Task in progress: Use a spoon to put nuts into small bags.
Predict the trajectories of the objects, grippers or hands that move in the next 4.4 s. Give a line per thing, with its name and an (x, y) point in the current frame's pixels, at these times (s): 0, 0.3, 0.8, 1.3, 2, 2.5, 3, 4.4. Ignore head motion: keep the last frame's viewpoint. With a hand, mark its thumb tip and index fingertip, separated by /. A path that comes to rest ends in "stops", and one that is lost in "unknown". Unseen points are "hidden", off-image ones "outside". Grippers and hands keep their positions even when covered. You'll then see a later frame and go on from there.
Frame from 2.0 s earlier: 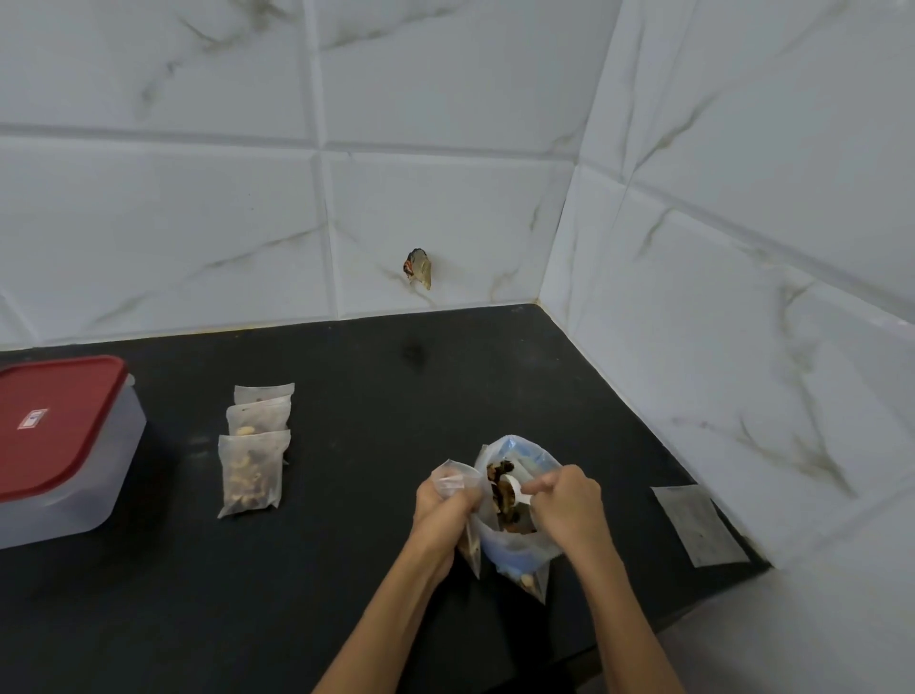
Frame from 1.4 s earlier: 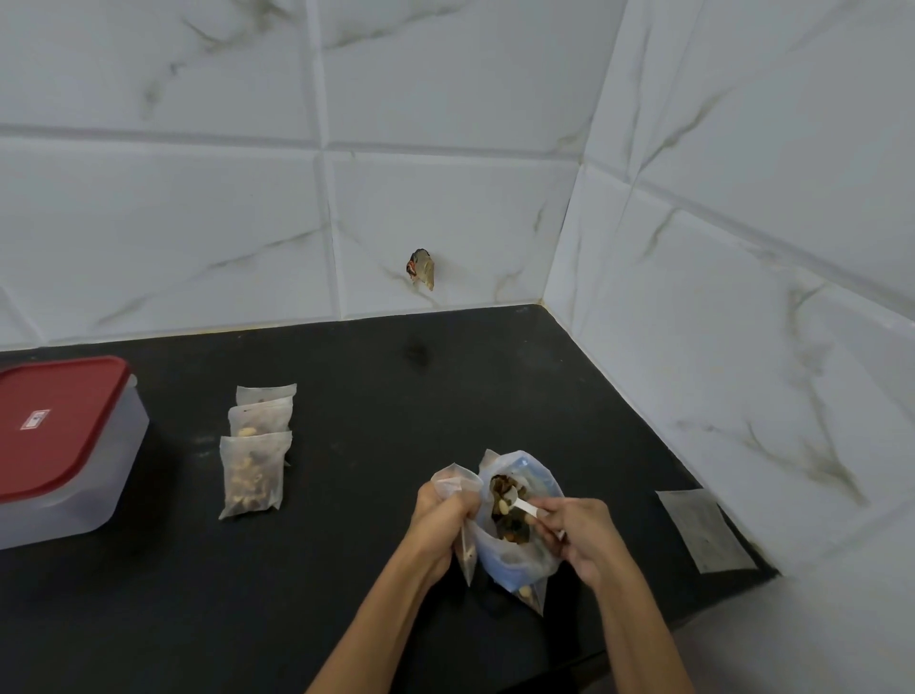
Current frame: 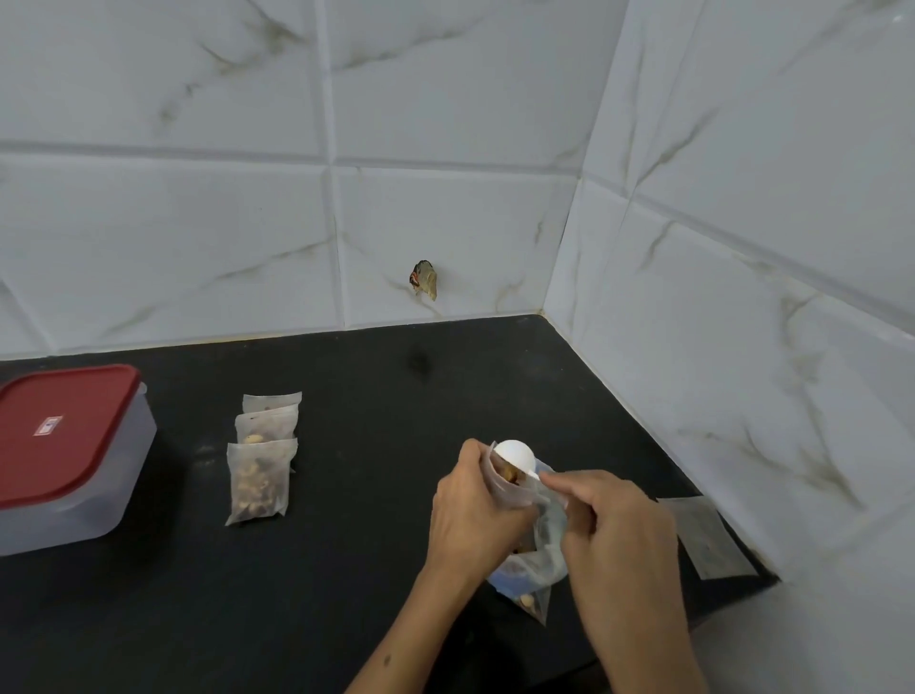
white plastic spoon: (535, 469) (569, 460) (518, 521) (529, 545) stops
small translucent bag: (512, 489) (502, 488) (422, 501) (252, 442) (219, 455) (213, 438) (202, 434) (194, 446)
left hand: (531, 479)/(500, 461) (523, 496)/(503, 468) (421, 426)/(435, 452) (214, 384)/(260, 408) (194, 415)/(219, 409) (205, 407)/(213, 405) (191, 392)/(195, 402) (191, 404)/(184, 418)
right hand: (574, 501)/(540, 476) (584, 483)/(570, 450) (508, 509)/(514, 501) (289, 408)/(281, 422) (209, 424)/(220, 417) (208, 409)/(197, 406) (218, 408)/(211, 409) (237, 413)/(225, 420)

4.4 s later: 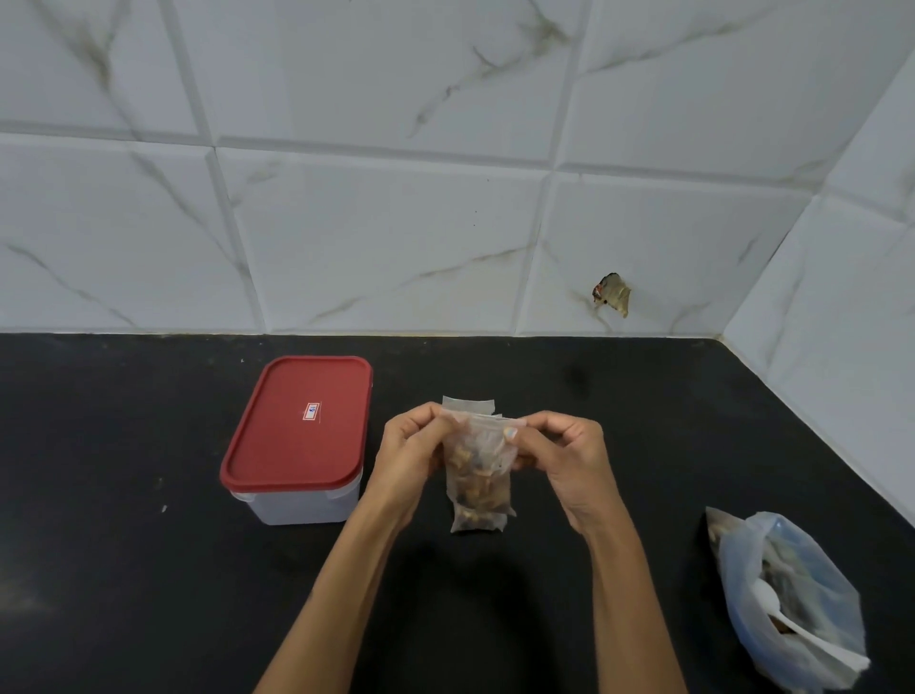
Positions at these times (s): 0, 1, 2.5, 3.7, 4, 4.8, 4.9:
small translucent bag: (480, 464) (488, 524) (482, 533) stops
small translucent bag: outside outside outside (770, 473) (623, 459) (619, 469) (635, 475)
left hand: (472, 418)/(469, 432) (473, 486)/(472, 489) (843, 523)/(857, 537) (843, 497)/(725, 430) (667, 473)/(569, 429) (681, 499)/(640, 433) (684, 507)/(653, 435)
right hand: (508, 432)/(502, 439) (514, 485)/(509, 493) outside (806, 506)/(784, 493) (664, 472)/(647, 463) (693, 463)/(688, 464) (692, 459)/(687, 465)

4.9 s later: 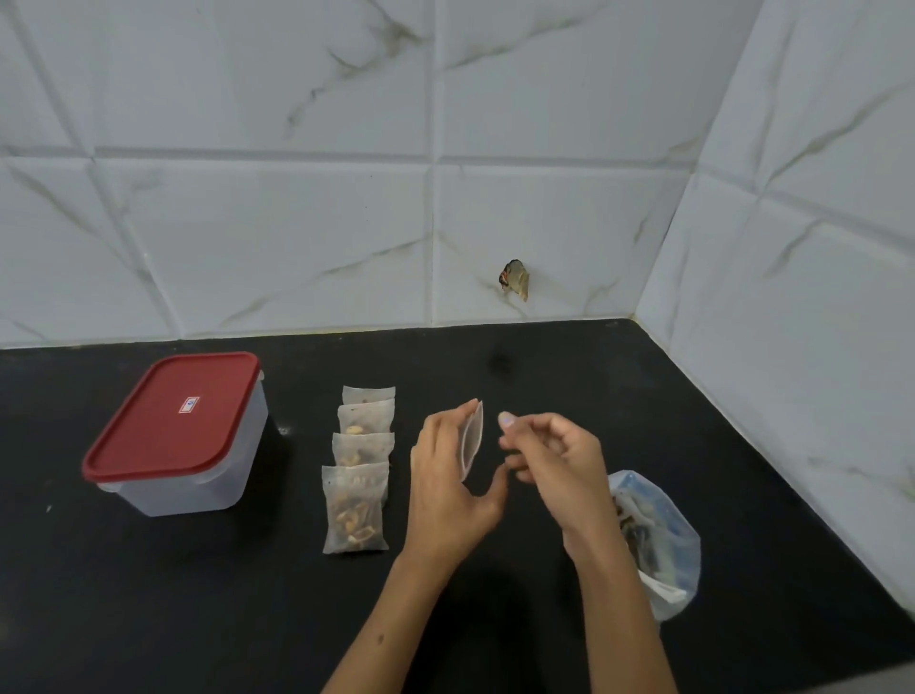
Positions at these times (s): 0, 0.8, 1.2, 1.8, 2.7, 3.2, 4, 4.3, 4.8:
white plastic spoon: (653, 582) (653, 582) (653, 582) (653, 582) (653, 582) (620, 554) (654, 569) (672, 539) (657, 528)
small translucent bag: (470, 438) (492, 464) (496, 470) (508, 479) (553, 492) (574, 495) (603, 464) (591, 463) (575, 443)
blue plastic bag of nuts: (655, 545) (655, 545) (655, 545) (655, 545) (655, 545) (655, 545) (635, 551) (632, 551) (620, 537)
left hand: (510, 463)/(482, 400) (512, 489)/(492, 417) (520, 493)/(497, 433) (531, 493)/(515, 443) (581, 500)/(555, 468) (606, 514)/(575, 494) (620, 480)/(594, 466) (615, 471)/(588, 465) (602, 463)/(585, 449)
right hand: (505, 417)/(506, 424) (508, 473)/(486, 457) (509, 479)/(486, 475) (493, 490)/(484, 485) (663, 511)/(667, 509) (619, 558)/(623, 548) (662, 592)/(658, 572) (677, 555)/(673, 544) (664, 552)/(656, 537)

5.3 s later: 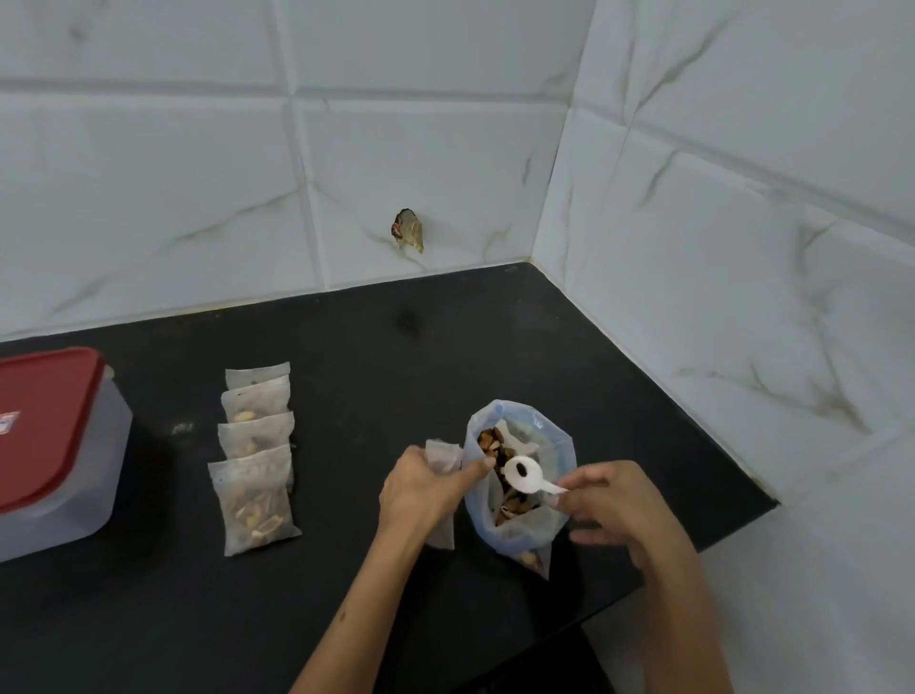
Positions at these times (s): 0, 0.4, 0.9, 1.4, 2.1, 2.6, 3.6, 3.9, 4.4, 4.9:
white plastic spoon: (539, 482) (541, 459) (564, 479) (530, 479) (540, 493) (535, 477) (532, 486) (531, 491) (548, 497) (550, 503)
small translucent bag: (442, 479) (447, 476) (456, 503) (468, 500) (466, 502) (467, 502) (463, 503) (462, 503) (465, 499) (472, 495)
blue plastic bag of nuts: (519, 482) (520, 462) (525, 486) (518, 488) (523, 487) (522, 492) (517, 497) (521, 503) (532, 505) (535, 504)
left hand: (503, 457)/(451, 462) (480, 479)/(478, 466) (507, 492)/(475, 486) (503, 503)/(486, 489) (505, 520)/(478, 486) (511, 509)/(489, 484) (501, 511)/(478, 489) (503, 512)/(481, 495) (509, 505)/(487, 496) (518, 502)/(497, 493)
right hand: (551, 506)/(549, 490) (549, 491)/(546, 481) (573, 485)/(576, 480) (535, 507)/(549, 489) (554, 521)/(557, 488) (546, 485)/(546, 463) (540, 481)/(551, 467) (535, 486)/(544, 477) (557, 484)/(555, 487) (573, 508)/(551, 501)

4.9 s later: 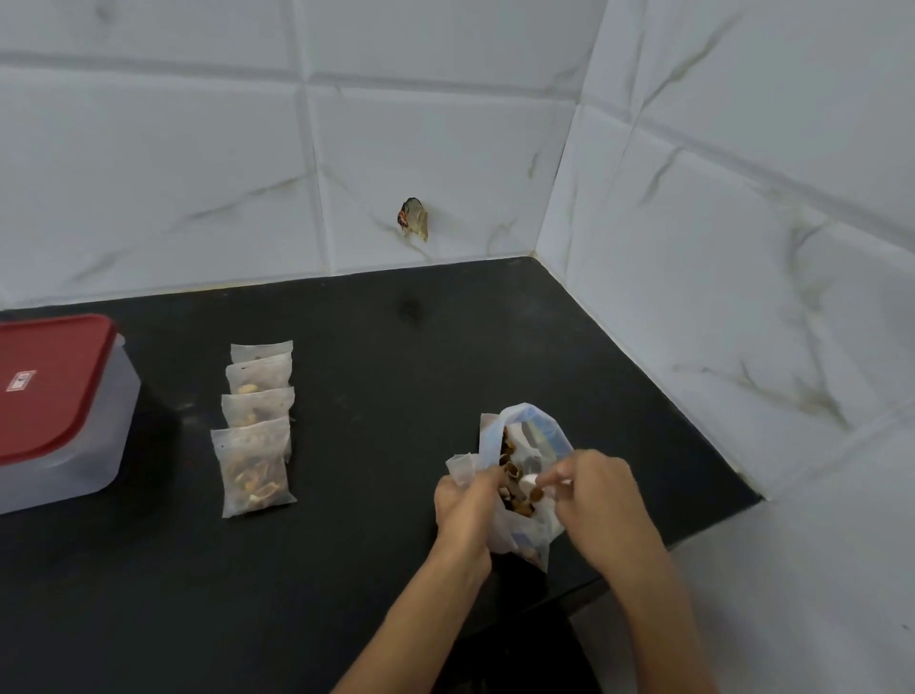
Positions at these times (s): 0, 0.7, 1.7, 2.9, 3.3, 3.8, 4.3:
white plastic spoon: (535, 481) (535, 474) (543, 488) (555, 500) (534, 480) (570, 447) (526, 425)
small translucent bag: (462, 472) (455, 474) (453, 474) (467, 478) (461, 477) (479, 448) (490, 435)
blue plastic bag of nuts: (522, 484) (519, 484) (524, 488) (538, 494) (526, 484) stops
left hand: (506, 480)/(486, 473) (496, 493)/(475, 477) (497, 487)/(488, 477) (508, 492)/(498, 481) (508, 488)/(492, 474) (495, 453)/(477, 438) (522, 432)/(490, 421)
right hand: (557, 487)/(537, 481) (545, 492)/(543, 466) (553, 484)/(541, 482) (562, 510)/(547, 497) (540, 489)/(529, 475) (581, 458)/(568, 444) (531, 424)/(509, 408)

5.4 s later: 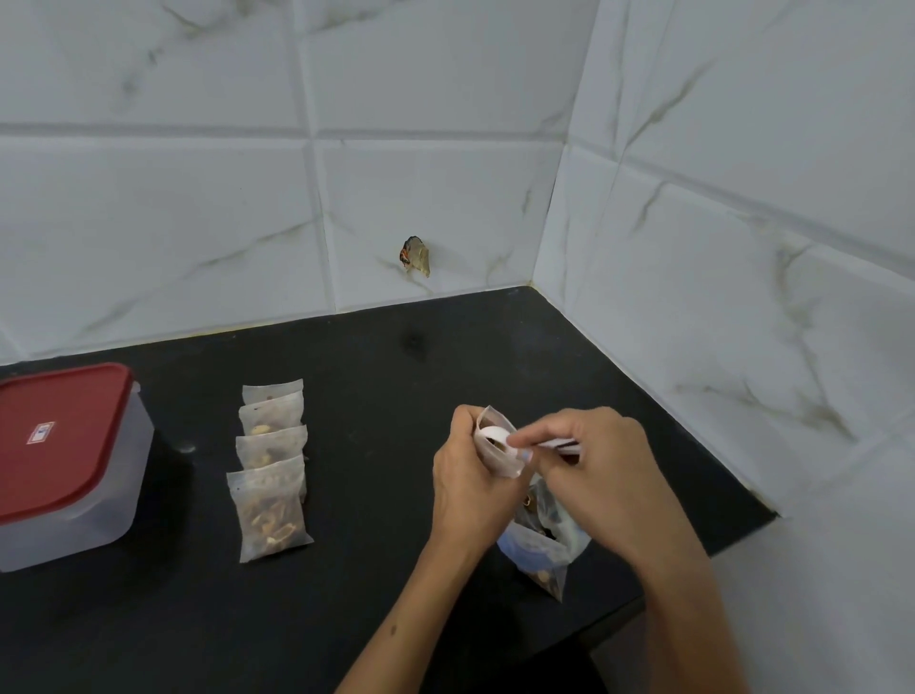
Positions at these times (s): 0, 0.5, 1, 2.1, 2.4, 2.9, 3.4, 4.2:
white plastic spoon: (515, 442) (551, 428) (546, 471) (537, 483) (533, 484) (531, 493) (548, 501) (589, 456)
small translucent bag: (500, 448) (506, 450) (481, 449) (468, 453) (469, 462) (468, 469) (486, 472) (500, 454)
blue plastic bag of nuts: (542, 528) (542, 528) (542, 528) (532, 512) (533, 511) (533, 515) (543, 519) (548, 522)
left hand: (535, 447)/(505, 432) (544, 447)/(509, 429) (514, 456)/(478, 442) (503, 476)/(489, 456) (505, 480)/(506, 476) (508, 487)/(509, 480) (519, 492)/(525, 481) (522, 460)/(498, 441)
right hand: (531, 445)/(505, 431) (556, 429)/(542, 412) (554, 468)/(544, 454) (545, 484)/(538, 477) (540, 481)/(529, 474) (538, 483)/(529, 482) (560, 503)/(545, 491) (602, 466)/(588, 454)

